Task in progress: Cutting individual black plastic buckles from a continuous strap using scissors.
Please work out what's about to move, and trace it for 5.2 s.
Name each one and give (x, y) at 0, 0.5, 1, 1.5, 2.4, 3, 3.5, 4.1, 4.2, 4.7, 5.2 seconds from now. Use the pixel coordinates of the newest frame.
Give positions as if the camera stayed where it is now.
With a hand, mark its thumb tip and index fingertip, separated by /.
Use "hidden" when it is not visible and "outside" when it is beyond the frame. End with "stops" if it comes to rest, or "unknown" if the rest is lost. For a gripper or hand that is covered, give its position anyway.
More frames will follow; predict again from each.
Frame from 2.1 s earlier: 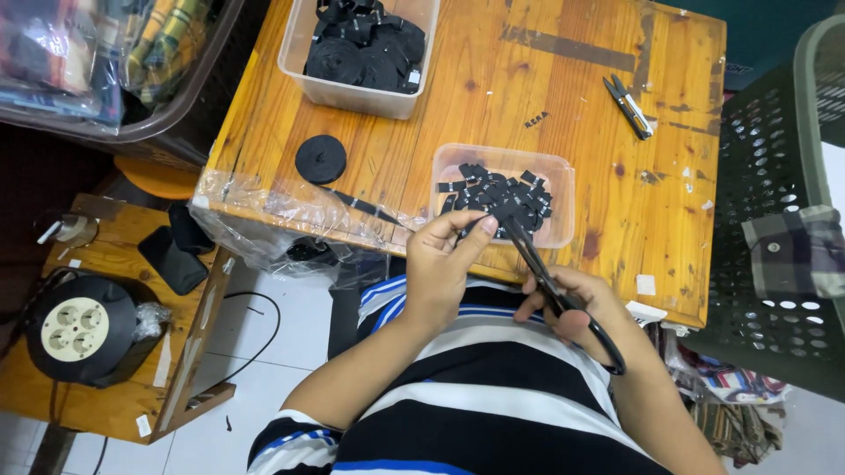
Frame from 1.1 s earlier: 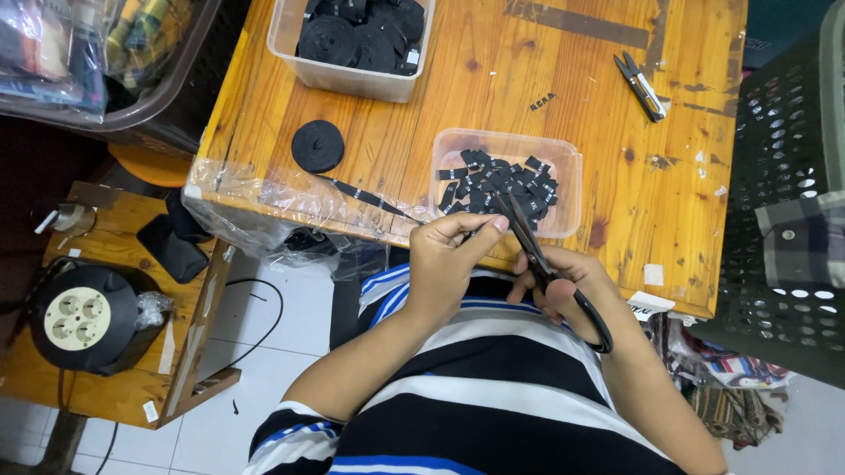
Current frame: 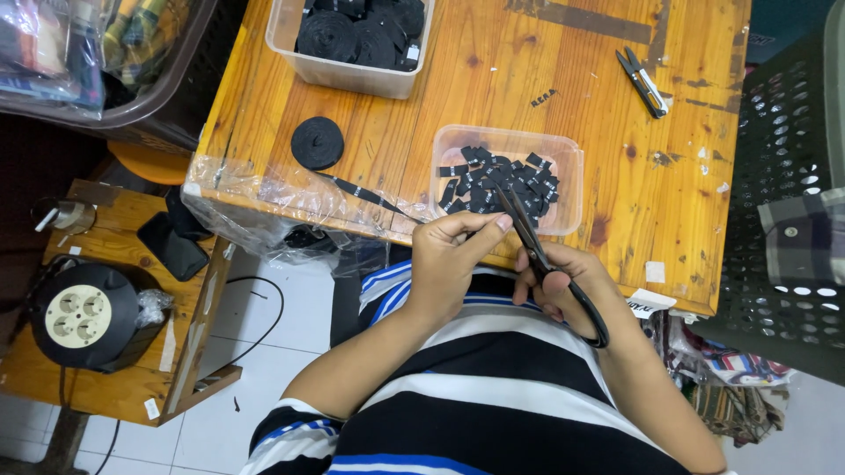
large black-handled scissors: (545, 269) (543, 268) (542, 267) (570, 257) (603, 255) (591, 222) (605, 229) (569, 296) (572, 297) (567, 291) (559, 289)
left hand: (510, 218)/(503, 207) (508, 218)/(505, 206) (508, 216)/(504, 208) (481, 211)/(482, 201) (474, 236)/(480, 228) (505, 251)/(507, 251) (499, 246)/(502, 240) (489, 226)/(489, 218) (492, 229)/(492, 221) (502, 235)/(503, 227) (505, 236)/(506, 227)
right hand: (550, 275)/(515, 277) (550, 273)/(515, 271) (548, 274)/(517, 275) (585, 269)/(539, 253) (579, 262)/(571, 244) (526, 242)/(556, 201) (564, 245)/(587, 200) (597, 342)/(527, 272) (599, 340)/(524, 272) (592, 319)/(518, 269) (567, 315)/(514, 275)

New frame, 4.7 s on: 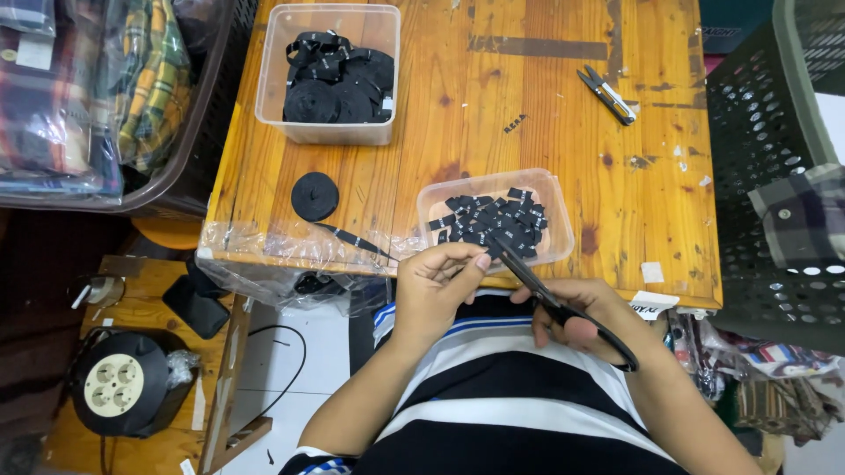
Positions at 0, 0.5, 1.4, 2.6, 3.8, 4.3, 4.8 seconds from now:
large black-handled scissors: (556, 305) (551, 304) (551, 304) (588, 249) (565, 328) (556, 312) (549, 311)
left hand: (489, 259)/(489, 251) (491, 260)/(491, 251) (495, 258)/(495, 252) (523, 282)/(529, 276) (472, 257)/(473, 255) (489, 267)/(488, 263) (486, 268)/(485, 266)
right hand: (579, 330)/(511, 289) (559, 328)/(510, 294) (552, 325)/(516, 308) (521, 279)/(556, 240) (568, 369)/(532, 326) (569, 334)/(524, 321) (558, 328)/(521, 324)

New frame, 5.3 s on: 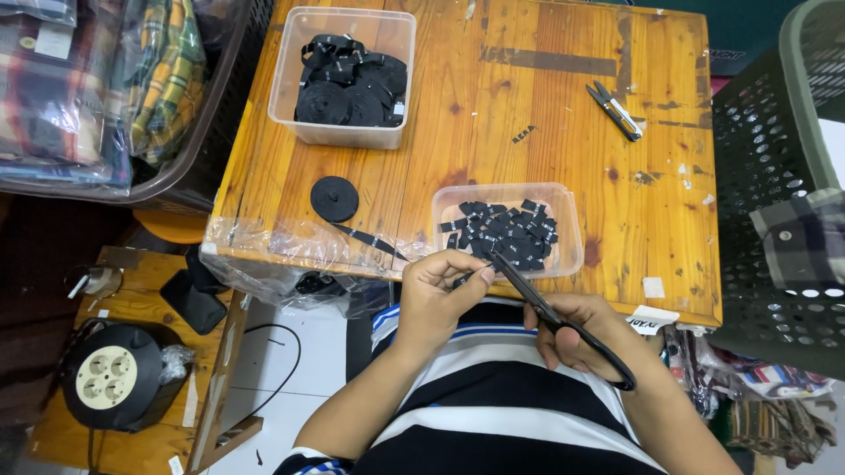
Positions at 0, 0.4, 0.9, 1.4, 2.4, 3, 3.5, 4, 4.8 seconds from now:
large black-handled scissors: (552, 318) (549, 317) (549, 318) (549, 317) (549, 318) (560, 308) (599, 284) (604, 263) (628, 267)
roll of black strap with loose end: (334, 199) (334, 199) (334, 199) (335, 199) (338, 199) (336, 198) (337, 198) (337, 198) (352, 210)
left hand: (492, 273)/(489, 273) (493, 270)/(489, 265) (492, 271)/(488, 265) (494, 268)/(489, 265) (491, 264)/(489, 263) (488, 263)/(486, 259) (505, 288)/(506, 280) (528, 289)/(528, 279) (528, 298)/(528, 286)
right hand: (566, 336)/(529, 333) (557, 338)/(527, 330) (555, 338)/(526, 333) (552, 334)/(526, 332) (543, 337)/(526, 336) (568, 321)/(537, 321) (545, 302)/(567, 275) (537, 282)/(573, 253) (572, 281)/(605, 254)

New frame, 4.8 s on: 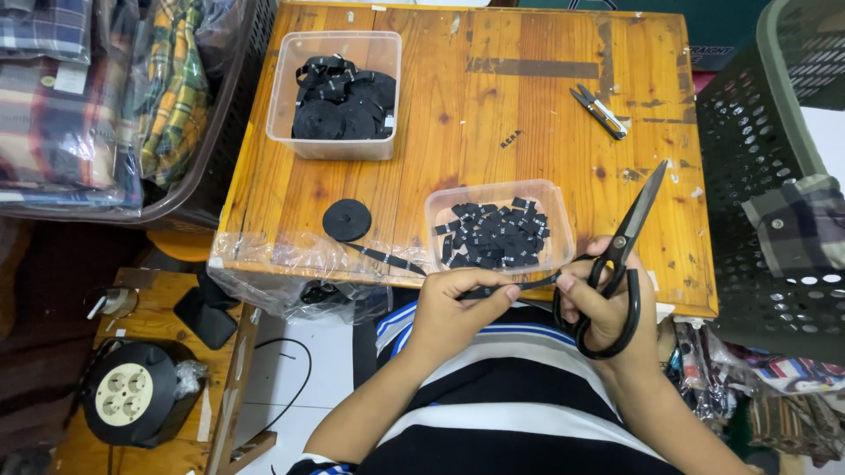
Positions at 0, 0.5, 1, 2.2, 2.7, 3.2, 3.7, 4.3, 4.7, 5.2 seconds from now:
large black-handled scissors: (613, 261) (566, 312) (547, 304) (562, 354) (546, 334) (541, 329) (538, 325) (537, 323) stops
left hand: (516, 296)/(516, 285) (475, 259)/(479, 257) (466, 261)/(471, 256) (478, 268)/(479, 267) (486, 274)/(491, 272) (483, 271)/(487, 274) (481, 271)/(485, 271) (480, 268)/(486, 268) stops
right hand: (560, 277)/(590, 250) (535, 343)/(529, 307) (563, 363)/(556, 285) (601, 404)/(550, 335) (592, 385)/(541, 337) (552, 351)/(539, 324) (546, 344)/(535, 323) (548, 342)/(537, 324) (546, 339)/(537, 323) (553, 339)/(537, 322)

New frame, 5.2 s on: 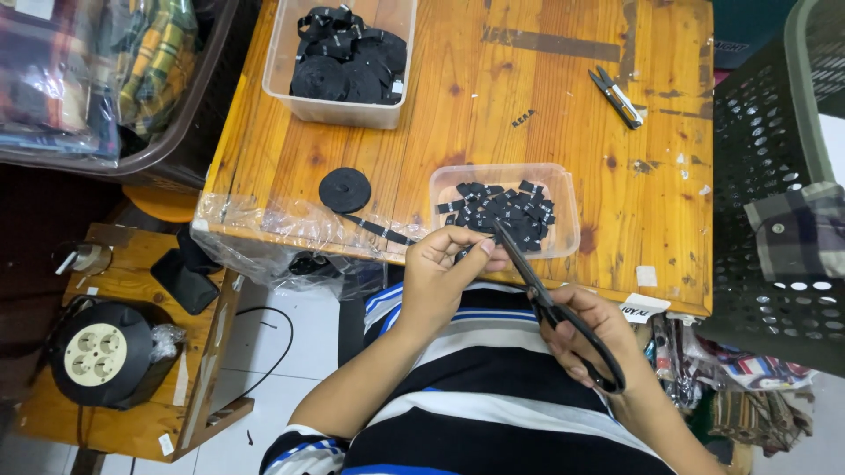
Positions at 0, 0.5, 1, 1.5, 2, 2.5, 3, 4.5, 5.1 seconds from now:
large black-handled scissors: (545, 303) (547, 305) (573, 297) (617, 235) (606, 218) stops
small thread snips: (617, 98) (617, 98) (617, 98) (617, 98) (617, 98) (611, 93) (587, 125) (530, 293) (524, 283)
left hand: (489, 245)/(493, 243) (489, 245)/(489, 245) (485, 243)/(485, 244) (469, 234)/(472, 231) (474, 233)/(475, 225) (484, 220)/(484, 208) (472, 229)/(478, 216) (488, 246)/(495, 237) (480, 246)/(500, 254)
right hand: (557, 327)/(540, 308) (557, 330)/(545, 309) (580, 323)/(568, 304) (610, 253)/(626, 224) (619, 199)/(634, 173) (610, 103)/(605, 98) (591, 130)/(563, 130) (536, 284)/(527, 310) (540, 266)/(535, 309)

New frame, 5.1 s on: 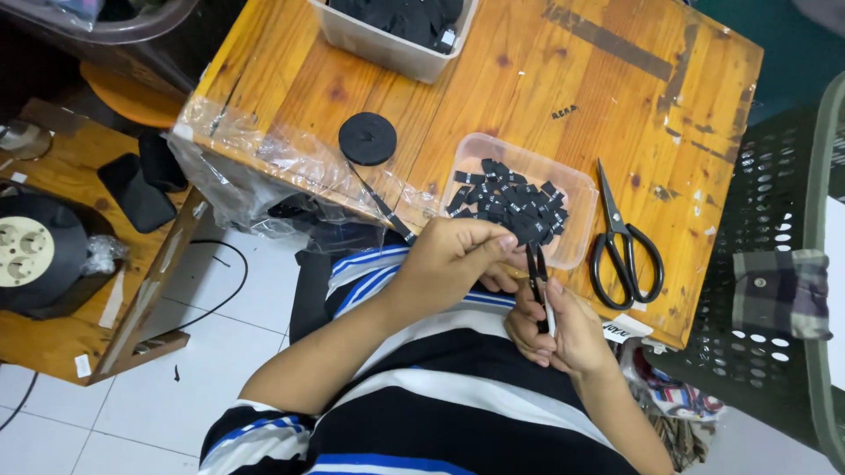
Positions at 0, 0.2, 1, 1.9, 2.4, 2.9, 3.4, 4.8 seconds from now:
roll of black strap with loose end: (367, 139) (367, 139) (375, 139) (385, 140) (388, 139) (390, 140) (397, 139) (374, 137)
small thread snips: (540, 286) (535, 287) (532, 278) (535, 280) (537, 279) (538, 279) (541, 278) (552, 260)
left hand: (515, 238)/(531, 252) (513, 245)/(523, 261) (522, 240)/(526, 255) (523, 237)/(528, 253) (526, 238)/(531, 255) (526, 239)/(531, 256) (533, 237)/(535, 256) (509, 243)/(518, 255)
right hand: (556, 272)/(538, 314) (548, 271)/(535, 315) (544, 265)/(535, 310) (546, 265)/(541, 311) (544, 262)/(539, 310) (547, 263)/(541, 310) (548, 261)/(545, 308) (502, 260)/(511, 244)

